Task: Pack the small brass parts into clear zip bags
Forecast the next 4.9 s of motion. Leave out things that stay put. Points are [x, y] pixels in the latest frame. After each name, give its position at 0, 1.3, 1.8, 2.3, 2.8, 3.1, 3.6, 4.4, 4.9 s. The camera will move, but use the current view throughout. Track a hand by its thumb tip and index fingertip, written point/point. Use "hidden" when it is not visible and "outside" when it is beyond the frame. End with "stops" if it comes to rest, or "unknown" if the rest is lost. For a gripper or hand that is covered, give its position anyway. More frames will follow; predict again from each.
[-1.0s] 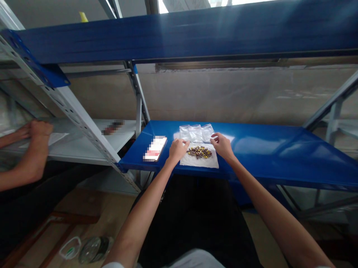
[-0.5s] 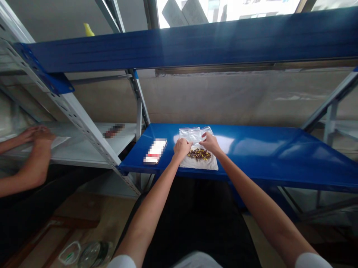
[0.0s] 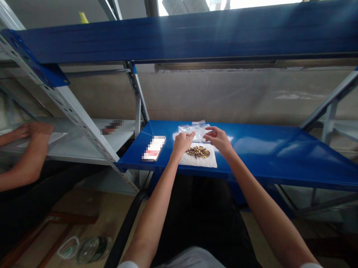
clear zip bag: [199, 131] [199, 150] [201, 150] [202, 151] [195, 151] stops
left hand: [195, 133]/[192, 140] [206, 154]/[202, 136] [210, 154]/[204, 139] [210, 155]/[206, 141] [202, 151]/[198, 142] [201, 153]/[197, 146] [203, 154]/[200, 142] [208, 154]/[203, 143] [206, 150]/[203, 142]
right hand: [203, 136]/[205, 131] [199, 149]/[203, 155] [201, 147]/[207, 154] [202, 149]/[206, 153] [212, 149]/[212, 151] [210, 153]/[209, 151] [213, 148]/[210, 149] [212, 148]/[210, 148] [212, 152]/[209, 151]

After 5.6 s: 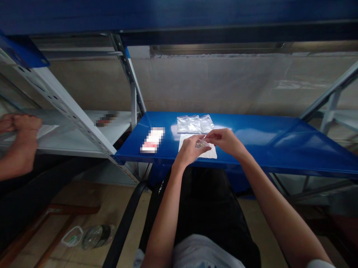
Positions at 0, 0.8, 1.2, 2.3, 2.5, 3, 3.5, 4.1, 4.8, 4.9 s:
left hand: [212, 148]/[207, 136] [207, 146]/[203, 135] [211, 149]/[206, 137] [207, 145]/[202, 135] [211, 148]/[206, 137] [211, 147]/[206, 136] [204, 144]/[200, 134] stops
right hand: [205, 140]/[206, 140] [212, 146]/[210, 147] [207, 142]/[206, 142] [211, 143]/[209, 144] [209, 140]/[208, 140] [212, 138]/[208, 138] [209, 144]/[208, 144] [208, 141]/[209, 141] [209, 142]/[207, 143] [209, 144]/[207, 144]

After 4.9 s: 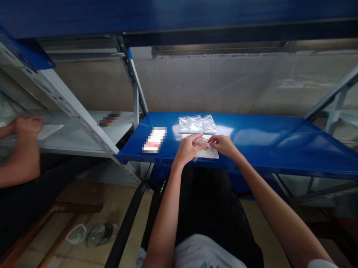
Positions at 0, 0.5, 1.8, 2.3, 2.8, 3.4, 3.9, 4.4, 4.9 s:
clear zip bag: [197, 146] [196, 146] [202, 144] [200, 144] [199, 144] [201, 146] [201, 148] [217, 148] [234, 144]
left hand: [209, 144]/[205, 135] [208, 144]/[204, 135] [202, 137]/[201, 133] [197, 131]/[196, 134] [197, 133]/[196, 135] [202, 138]/[201, 141] [206, 138]/[204, 143] [211, 138]/[212, 140] [228, 148]/[225, 135]
right hand: [211, 144]/[209, 144] [210, 142]/[211, 143] [210, 134]/[211, 132] [206, 136]/[207, 133] [205, 136]/[206, 137] [204, 138]/[207, 140] [205, 140]/[207, 143] [217, 143]/[218, 143] [233, 145]/[236, 144]

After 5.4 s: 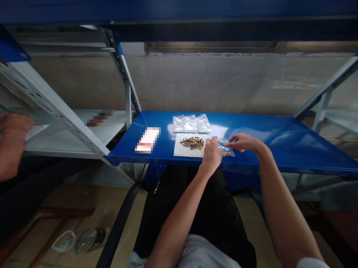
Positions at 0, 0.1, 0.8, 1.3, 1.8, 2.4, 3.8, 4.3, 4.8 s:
clear zip bag: [225, 148] [225, 148] [221, 154] stops
clear zip bag: [203, 124] [203, 124] [204, 122] [204, 131] [194, 138] [195, 143] [190, 141] [189, 139] [186, 140]
left hand: [219, 149]/[219, 139] [217, 145]/[217, 139] [203, 124]/[202, 121] [206, 134]/[206, 134] [203, 143]/[196, 133] [195, 140]/[191, 134] [201, 142]/[191, 128] [197, 141]/[190, 130] [196, 144]/[190, 134]
right hand: [225, 147]/[230, 145] [225, 142]/[229, 141] [210, 124]/[212, 124] [213, 129]/[210, 122] [201, 134]/[206, 136] [205, 129]/[210, 131] [195, 138]/[197, 141] [199, 135]/[200, 139] [205, 146]/[203, 147]

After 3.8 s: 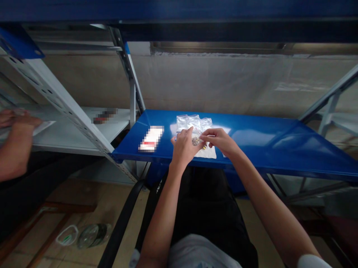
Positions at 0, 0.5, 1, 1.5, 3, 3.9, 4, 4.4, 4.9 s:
clear zip bag: [196, 140] [195, 138] [192, 140] [193, 141] [191, 146] stops
left hand: [205, 142]/[195, 128] [201, 141]/[194, 130] [200, 143]/[194, 133] [204, 147]/[197, 137] [202, 141]/[196, 134] [206, 146]/[202, 137] [205, 145]/[201, 136] [204, 144]/[200, 136] [206, 146]/[203, 139]
right hand: [199, 137]/[201, 141] [203, 135]/[204, 139] [208, 146]/[207, 147] [207, 141]/[206, 143] [210, 141]/[205, 141] [204, 137]/[200, 137] [207, 138]/[203, 138] [209, 145]/[207, 145] [203, 139]/[201, 140]

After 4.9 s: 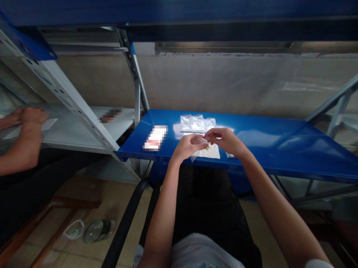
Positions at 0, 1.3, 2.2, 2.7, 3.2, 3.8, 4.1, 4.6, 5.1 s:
right hand: [207, 139]/[205, 140] [211, 136]/[211, 137] [210, 144]/[209, 143] [212, 141]/[210, 143] [205, 137]/[204, 139] [210, 149]/[208, 148] [210, 147]/[208, 149] [206, 137]/[206, 138] [204, 141]/[208, 145]

